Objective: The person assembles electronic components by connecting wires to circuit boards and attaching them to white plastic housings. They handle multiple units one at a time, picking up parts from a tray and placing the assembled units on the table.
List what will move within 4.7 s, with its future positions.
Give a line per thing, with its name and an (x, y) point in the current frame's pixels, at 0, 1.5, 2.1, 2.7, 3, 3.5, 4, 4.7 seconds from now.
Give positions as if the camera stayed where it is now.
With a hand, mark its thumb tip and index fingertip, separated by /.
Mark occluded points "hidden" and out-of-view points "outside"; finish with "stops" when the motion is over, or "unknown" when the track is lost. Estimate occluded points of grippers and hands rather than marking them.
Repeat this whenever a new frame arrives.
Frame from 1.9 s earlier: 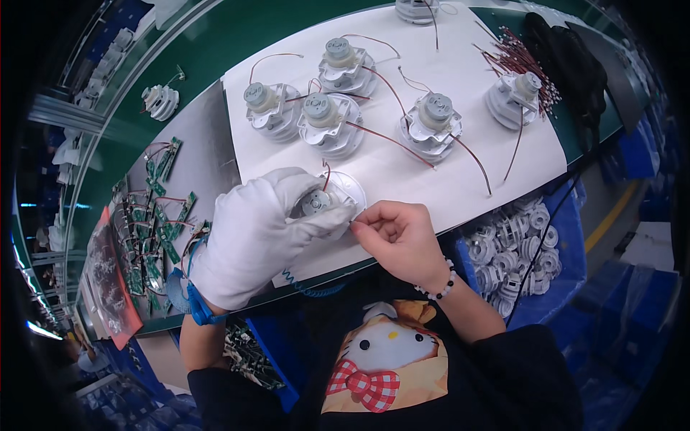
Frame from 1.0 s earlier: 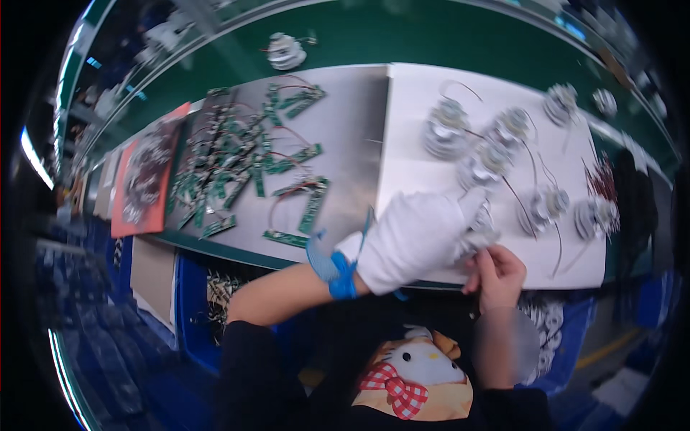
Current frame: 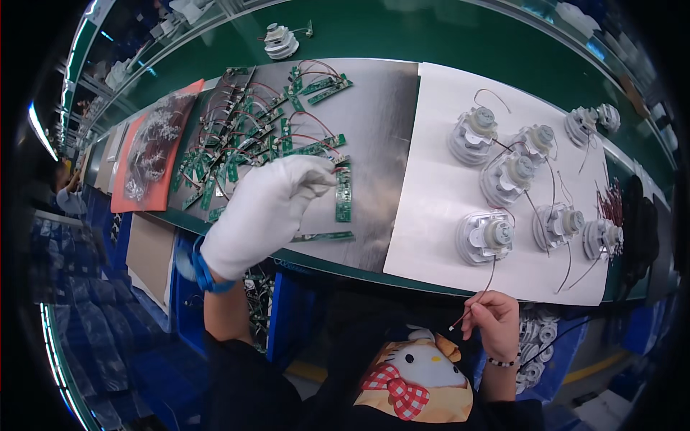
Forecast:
wired pair of green circuit boards: (341, 205) (415, 257) (431, 255) (436, 246) (432, 248) (426, 252) (433, 269) (404, 288)
left hand: (332, 183)/(328, 173) (430, 278)/(432, 272) (440, 282)/(437, 289) (448, 287)/(448, 287) (451, 290)/(451, 288) (450, 290)/(447, 293) (440, 294)/(437, 295) (407, 298)/(411, 301)
right hand: (473, 306)/(465, 304) (457, 286)/(462, 283) (462, 293)/(469, 291) (471, 302)/(475, 298) (472, 297)/(476, 294) (470, 291)/(472, 289) (464, 307)/(461, 279) (520, 250)/(513, 253)

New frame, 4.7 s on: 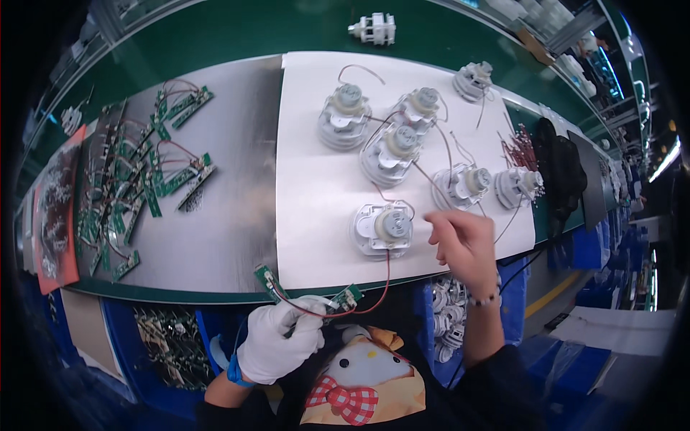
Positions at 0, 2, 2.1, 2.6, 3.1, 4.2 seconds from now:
wired pair of green circuit boards: (309, 300) (321, 264) (325, 265) (329, 265) (333, 267) (319, 283)
left hand: (314, 311)/(320, 312) (323, 280)/(332, 277) (326, 279)/(336, 276) (326, 274)/(339, 269) (327, 268)/(343, 268) (339, 303)/(346, 299)
right hand: (423, 225)/(417, 230) (392, 226)/(401, 248) (398, 244)/(401, 248) (400, 265)/(403, 258) (400, 256)/(400, 255) (398, 274)/(408, 273)

